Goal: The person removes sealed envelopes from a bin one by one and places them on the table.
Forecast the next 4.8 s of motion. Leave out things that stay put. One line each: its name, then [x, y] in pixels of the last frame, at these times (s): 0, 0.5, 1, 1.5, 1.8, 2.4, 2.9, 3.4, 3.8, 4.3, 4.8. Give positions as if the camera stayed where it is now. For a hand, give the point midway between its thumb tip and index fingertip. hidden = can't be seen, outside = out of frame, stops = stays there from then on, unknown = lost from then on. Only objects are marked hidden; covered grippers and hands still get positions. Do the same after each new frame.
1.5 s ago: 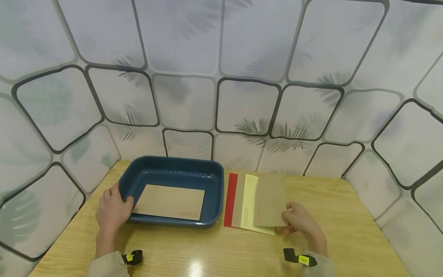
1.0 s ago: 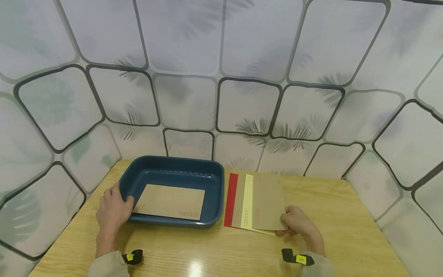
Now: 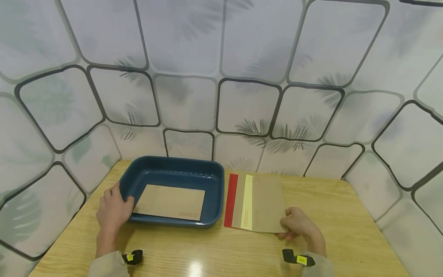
right hand: [283, 223] [282, 221] [288, 217] [294, 213] [292, 213] [289, 213] [276, 208] [256, 198] [222, 195] [194, 203] [191, 204]

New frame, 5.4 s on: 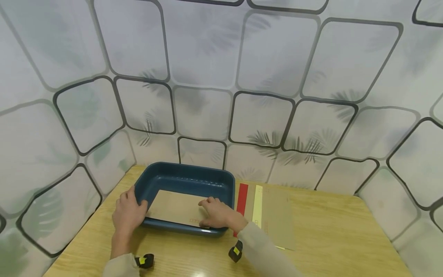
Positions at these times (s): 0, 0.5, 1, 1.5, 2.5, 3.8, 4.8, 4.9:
brown paper envelope: [181, 209] [181, 208] [180, 208] [181, 208] [182, 208] [182, 206] [192, 190] [194, 188]
right hand: [199, 214] [198, 214] [197, 214] [199, 216] [200, 208] [206, 201] [211, 193] [214, 192]

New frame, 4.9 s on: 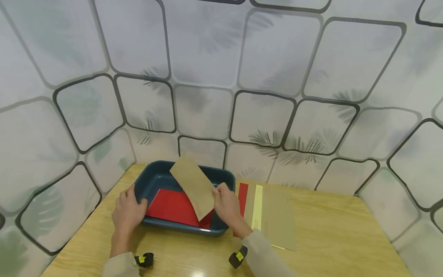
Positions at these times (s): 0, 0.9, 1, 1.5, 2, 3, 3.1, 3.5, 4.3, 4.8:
brown paper envelope: [195, 187] [241, 176] [246, 176] [261, 181] [277, 178] [292, 187] [294, 192] [301, 203] [304, 213] [295, 215]
right hand: [214, 192] [259, 196] [264, 196] [282, 200] [295, 196] [308, 209] [312, 212] [319, 224] [323, 231] [313, 234]

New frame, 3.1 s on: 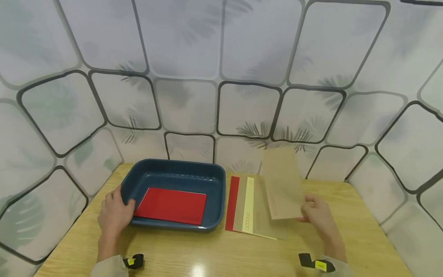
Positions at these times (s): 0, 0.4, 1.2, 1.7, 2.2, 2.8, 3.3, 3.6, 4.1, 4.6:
brown paper envelope: [284, 183] [293, 195] [294, 202] [285, 204] [283, 205] [278, 207] [280, 208] [278, 209] [274, 212] [274, 212]
right hand: [301, 202] [309, 213] [313, 221] [303, 224] [298, 224] [294, 225] [299, 227] [299, 227] [300, 225] [298, 221]

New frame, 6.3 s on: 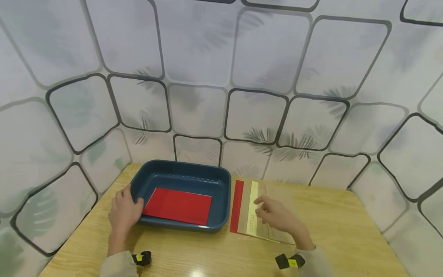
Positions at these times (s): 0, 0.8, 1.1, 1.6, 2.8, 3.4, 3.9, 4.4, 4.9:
right hand: [254, 207] [205, 200] [195, 202] [186, 205] [185, 208] [188, 208] [188, 209] stops

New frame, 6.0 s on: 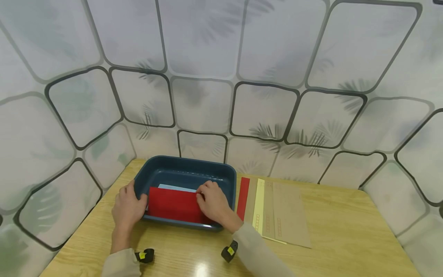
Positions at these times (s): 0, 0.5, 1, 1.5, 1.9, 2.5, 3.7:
red envelope: [181, 205] [190, 190] [203, 178] [230, 167] [257, 161] [282, 166] [312, 189]
right hand: [197, 195] [209, 188] [226, 183] [249, 179] [269, 177] [295, 181] [328, 199]

